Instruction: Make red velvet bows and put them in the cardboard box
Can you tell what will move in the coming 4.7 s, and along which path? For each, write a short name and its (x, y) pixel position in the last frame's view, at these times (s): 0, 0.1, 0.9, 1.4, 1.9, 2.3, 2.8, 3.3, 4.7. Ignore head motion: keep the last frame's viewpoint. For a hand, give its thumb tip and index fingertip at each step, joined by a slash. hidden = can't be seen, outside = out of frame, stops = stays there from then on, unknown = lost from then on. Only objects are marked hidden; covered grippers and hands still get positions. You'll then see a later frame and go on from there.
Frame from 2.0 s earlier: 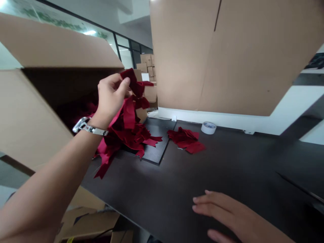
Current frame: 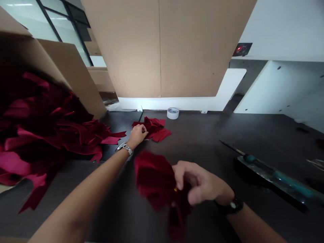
red velvet bow: (170, 188) (185, 216) (169, 183) stops
left hand: (147, 133)/(145, 132) (146, 132)/(145, 132) (169, 162)/(164, 158) (173, 162)/(175, 150) (171, 161)/(172, 158) (173, 158)/(171, 156) (173, 158)/(171, 161) (173, 163)/(173, 160) (170, 154)/(167, 155)
right hand: (186, 202)/(184, 193) (221, 235)/(201, 201) (179, 152)/(173, 155) (176, 157)/(176, 147) (176, 158)/(172, 152) (176, 156)/(178, 154) (173, 162)/(174, 164) (174, 159)/(175, 155) (178, 152)/(178, 153)

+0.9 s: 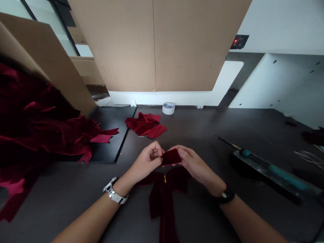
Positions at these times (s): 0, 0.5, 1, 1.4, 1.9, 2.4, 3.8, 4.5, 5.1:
red velvet bow: (165, 184) (165, 184) (165, 184) (165, 184) (165, 184) (165, 184) (165, 184) (165, 184) (165, 175)
short red velvet strip: (171, 157) (171, 156) (169, 155) (166, 158) (166, 158) (168, 156) (169, 151) (176, 152) (172, 162)
left hand: (165, 161)/(160, 157) (169, 161)/(171, 148) (167, 159)/(168, 156) (169, 157)/(167, 154) (169, 157)/(168, 159) (170, 161)/(169, 158) (167, 152)/(163, 153) (172, 173)/(166, 164) (164, 172)/(164, 167)
right hand: (175, 149)/(170, 153) (173, 155)/(172, 144) (172, 156)/(168, 150) (173, 154)/(175, 152) (169, 161)/(171, 162) (170, 158)/(172, 152) (175, 149)/(174, 150) (172, 152)/(174, 156) (169, 170)/(167, 169)

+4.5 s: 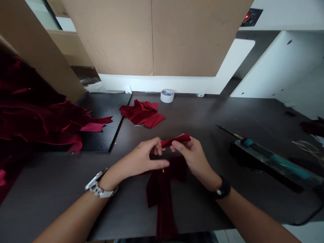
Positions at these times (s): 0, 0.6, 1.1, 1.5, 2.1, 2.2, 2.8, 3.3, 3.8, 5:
red velvet bow: (164, 174) (162, 166) (164, 166) (164, 166) (165, 164) (165, 165) (165, 160) (166, 160) (168, 159) (170, 159)
short red velvet strip: (175, 141) (171, 153) (171, 153) (170, 153) (169, 154) (169, 153) (170, 148) (171, 147) (171, 146) (171, 144)
left hand: (170, 163)/(163, 154) (161, 163)/(162, 157) (162, 162)/(164, 159) (160, 162)/(163, 158) (169, 171)/(164, 160) (170, 170)/(164, 160) (169, 165)/(165, 156) (168, 166)/(166, 155) (169, 164)/(167, 156) (172, 164)/(169, 158)
right hand: (171, 142)/(172, 146) (166, 160)/(164, 160) (167, 160)/(168, 161) (166, 161)/(169, 160) (165, 163)/(168, 164) (165, 163)/(167, 164) (166, 152)/(167, 155) (167, 152)/(168, 154) (167, 150)/(168, 153) (168, 148)/(168, 151)

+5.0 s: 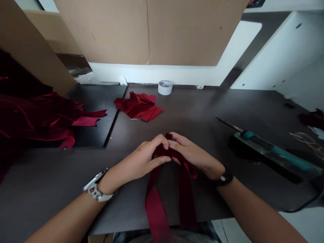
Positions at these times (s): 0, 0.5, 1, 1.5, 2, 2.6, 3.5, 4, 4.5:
red velvet bow: (167, 153) (169, 154) (169, 155) (159, 148) (161, 149) (163, 146) (162, 146) (163, 147) (168, 148)
short red velvet strip: (168, 138) (167, 139) (164, 141) (160, 144) (162, 146) (165, 144) (163, 143) (163, 145) (165, 146)
left hand: (169, 158)/(167, 152) (164, 157)/(167, 151) (164, 155)/(167, 154) (160, 142)/(158, 147) (166, 145)/(160, 148) (166, 146)/(160, 150) (164, 145)/(163, 144) (164, 145)/(159, 144) (166, 146)/(159, 146)
right hand: (165, 142)/(166, 145) (164, 143)/(164, 146) (168, 139)/(166, 132) (162, 154)/(163, 154) (165, 154)/(164, 159) (165, 150)/(169, 149) (165, 146)/(167, 144) (188, 149)/(184, 137) unknown

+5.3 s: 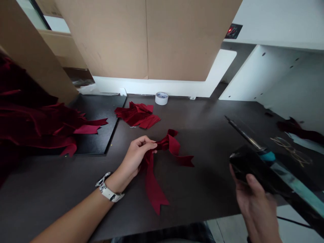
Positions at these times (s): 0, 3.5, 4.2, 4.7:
teal soldering iron with black holder: (276, 177) hidden hidden (259, 183)
red velvet bow: (159, 146) (159, 147) (159, 147) (145, 121)
left hand: (158, 144)/(153, 147) (156, 143)/(151, 147) (156, 145)/(152, 149) (145, 136)/(144, 142)

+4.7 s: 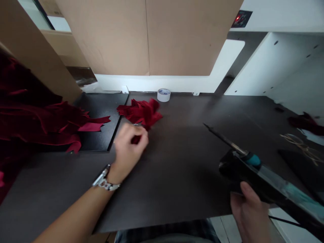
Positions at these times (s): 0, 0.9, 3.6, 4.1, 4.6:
teal soldering iron with black holder: (266, 182) (279, 161) hidden hidden (272, 137)
red velvet bow: (146, 118) (171, 150) hidden hidden hidden
left hand: (146, 133)/(145, 139) (170, 169)/(174, 165) outside unknown
right hand: (238, 178)/(246, 171) (253, 155)/(261, 149) unknown

